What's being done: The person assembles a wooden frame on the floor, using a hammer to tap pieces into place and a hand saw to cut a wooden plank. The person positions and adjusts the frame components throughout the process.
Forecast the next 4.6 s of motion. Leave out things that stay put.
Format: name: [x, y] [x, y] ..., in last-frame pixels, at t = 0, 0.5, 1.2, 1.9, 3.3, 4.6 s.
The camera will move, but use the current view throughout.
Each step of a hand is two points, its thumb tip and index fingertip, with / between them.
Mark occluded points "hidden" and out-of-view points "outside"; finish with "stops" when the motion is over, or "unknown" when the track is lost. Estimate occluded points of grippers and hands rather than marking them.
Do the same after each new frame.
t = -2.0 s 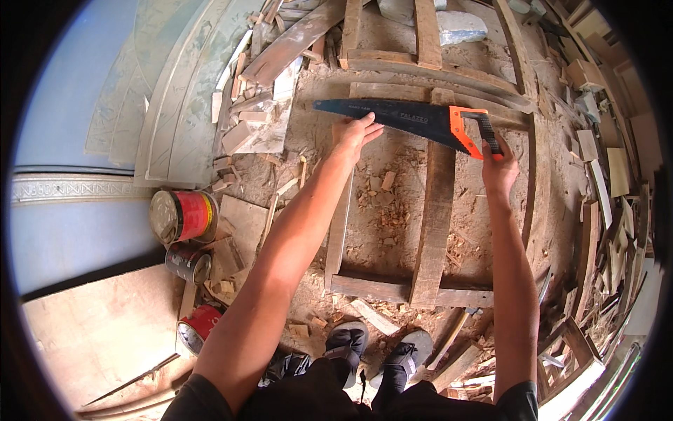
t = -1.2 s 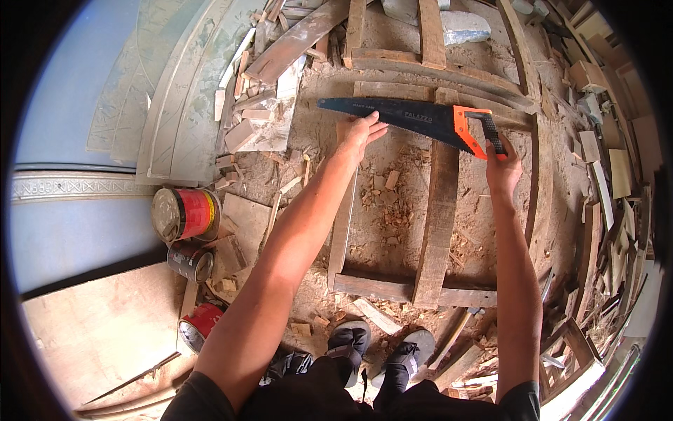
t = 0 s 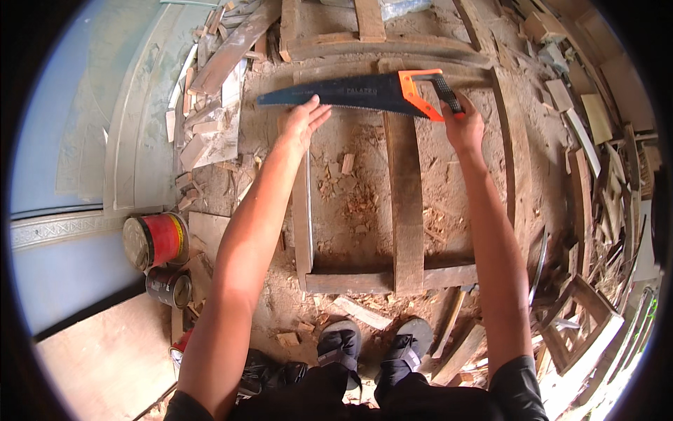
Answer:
hand saw with orange handle: [370, 93] [390, 300] [373, 309] [373, 309] [376, 317] [374, 309]
left hand: [319, 98]/[312, 103] [326, 304]/[324, 307] [320, 311]/[321, 310] [323, 312]/[319, 318] [294, 305]/[300, 303] [291, 300]/[297, 300]
right hand: [444, 107]/[455, 95] [470, 302]/[477, 296] [445, 309]/[453, 305] [447, 307]/[454, 301] [447, 312]/[455, 307] [448, 306]/[454, 300]

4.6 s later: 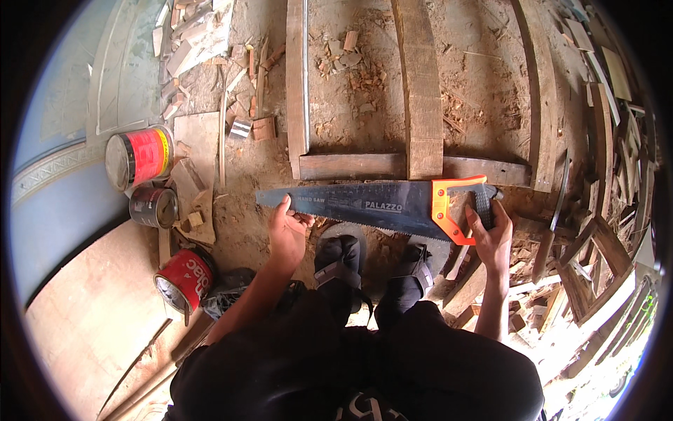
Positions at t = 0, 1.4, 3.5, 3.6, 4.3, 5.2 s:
hand saw with orange handle: [383, 206] [391, 206] [382, 206] [382, 205] [381, 202] [384, 180]
left hand: [283, 197]/[291, 198] [303, 196]/[307, 211] [293, 194]/[294, 205] [293, 193]/[294, 204] [290, 189]/[293, 202] [289, 168]/[294, 185]
right hand: [469, 209]/[476, 206] [477, 204]/[488, 195] [469, 209]/[478, 201] [469, 209]/[478, 201] [468, 206]/[477, 199] [471, 183]/[480, 177]

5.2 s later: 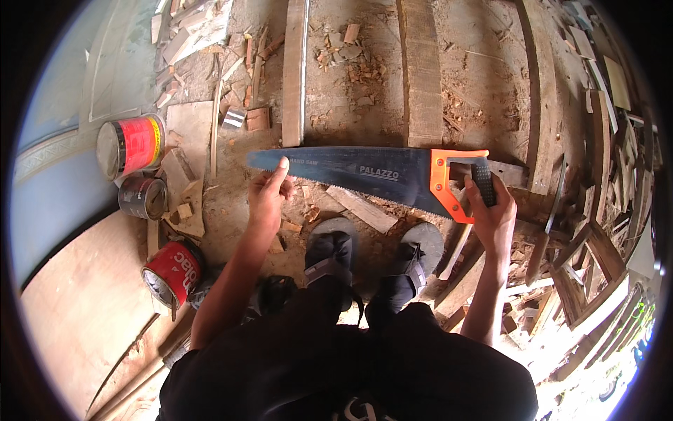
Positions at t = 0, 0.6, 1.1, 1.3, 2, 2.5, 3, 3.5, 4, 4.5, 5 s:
hand saw with orange handle: [380, 176] [380, 175] [380, 174] [379, 174] [380, 176] [379, 177] [375, 183] [375, 174] [375, 176] [351, 197] [330, 196]
claw hammer with wooden handle: [460, 242] [460, 242] [460, 242] [460, 242] [460, 242] [460, 242] [460, 242] [460, 242] [460, 242] [460, 242] [481, 234]
left hand: [282, 160]/[287, 177] [285, 159]/[291, 178] [287, 159]/[291, 178] [288, 158]/[292, 178] [289, 161]/[292, 180] [284, 164]/[288, 182] [278, 171]/[283, 189] [280, 161]/[283, 180] [280, 164]/[283, 179] [258, 182]/[271, 174] [238, 168]/[252, 159]
right hand: [469, 182]/[477, 176] [471, 179]/[476, 176] [471, 177]/[479, 179] [471, 180]/[478, 178] [470, 180]/[478, 174] [469, 184]/[478, 177] [465, 189]/[472, 183] [467, 177]/[476, 171] [465, 180]/[475, 176] [482, 220]/[482, 218] [471, 238]/[468, 239]

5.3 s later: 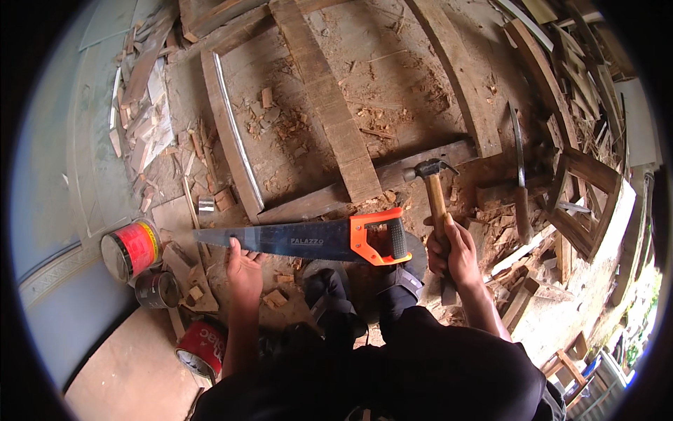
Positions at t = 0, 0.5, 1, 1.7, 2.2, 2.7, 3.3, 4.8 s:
hand saw with orange handle: [313, 240] [317, 236] [317, 237] [315, 235] [307, 242] [328, 208] [326, 205] [330, 202]
claw hammer with wooden handle: [439, 216] [421, 218] [412, 224] [442, 204] [459, 145] stops
left hand: [230, 243]/[241, 235] [244, 235]/[251, 231] [245, 233]/[253, 231] [243, 231]/[249, 236] [227, 251]/[233, 246] [256, 233]/[264, 238] [256, 228]/[265, 231] [260, 221]/[273, 228]
right hand: [452, 216]/[428, 223] [435, 214]/[413, 225] [423, 223]/[403, 235] [451, 200]/[429, 204] [405, 234]/[423, 205] [418, 181]/[429, 159] [411, 175]/[423, 156] [417, 175]/[427, 157]

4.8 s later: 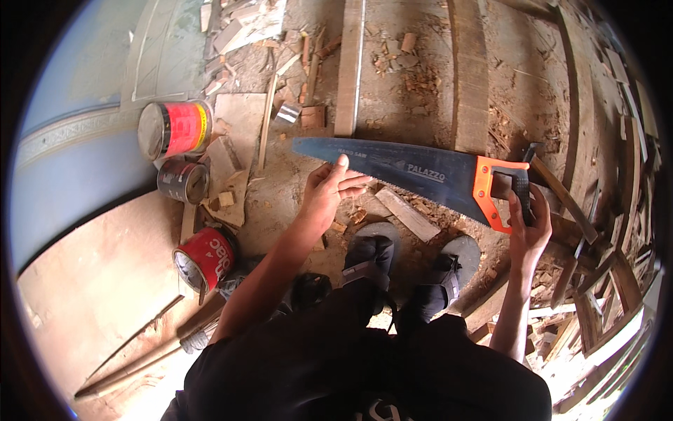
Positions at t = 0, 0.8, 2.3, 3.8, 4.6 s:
hand saw with orange handle: [423, 174] [424, 173] [363, 204] [374, 208] [374, 208]
claw hammer with wooden handle: [560, 194] [560, 194] [539, 188] [538, 204] [510, 230]
left hand: [343, 156]/[350, 169] [344, 156]/[352, 170] [301, 161]/[300, 176] [466, 88]/[434, 98] [450, 113]/[425, 134]
right hand: [514, 196]/[526, 185] [515, 194]/[528, 183] [536, 215]/[541, 217] [532, 241]/[517, 226] [500, 249]/[494, 239]

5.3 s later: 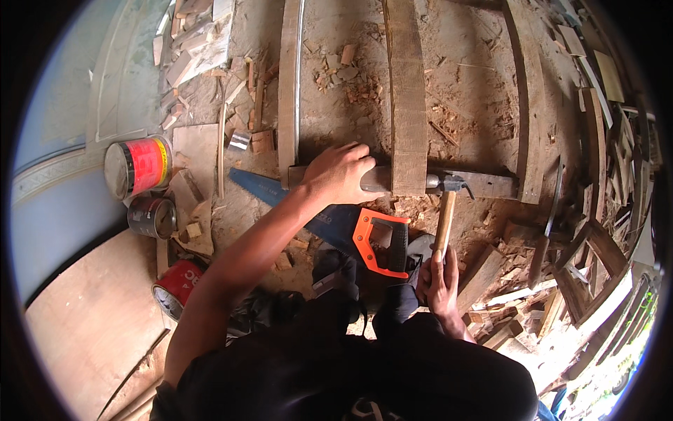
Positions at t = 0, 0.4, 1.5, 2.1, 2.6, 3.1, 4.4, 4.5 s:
claw hammer with wooden handle: [445, 226] [452, 217] [456, 204] [442, 182] [453, 160] [449, 151] [453, 178] [459, 166]
wide wooden plank: [408, 84] [408, 84] [408, 84] [408, 84] [393, 63] [394, 58] [374, 67] [374, 67]
left hand: [381, 192]/[365, 167] [377, 193]/[362, 168] [371, 194]/[357, 168] [388, 161]/[365, 153] [394, 119]/[368, 147] [396, 116]/[361, 153] [372, 88]/[341, 100] [366, 91]/[339, 103]
right hand: [437, 255]/[432, 247] [449, 242]/[443, 235] [446, 222]/[438, 223] [451, 201]/[435, 200] [467, 167]/[445, 177] [452, 152]/[440, 163] [443, 196]/[466, 187] [443, 201]/[464, 196]

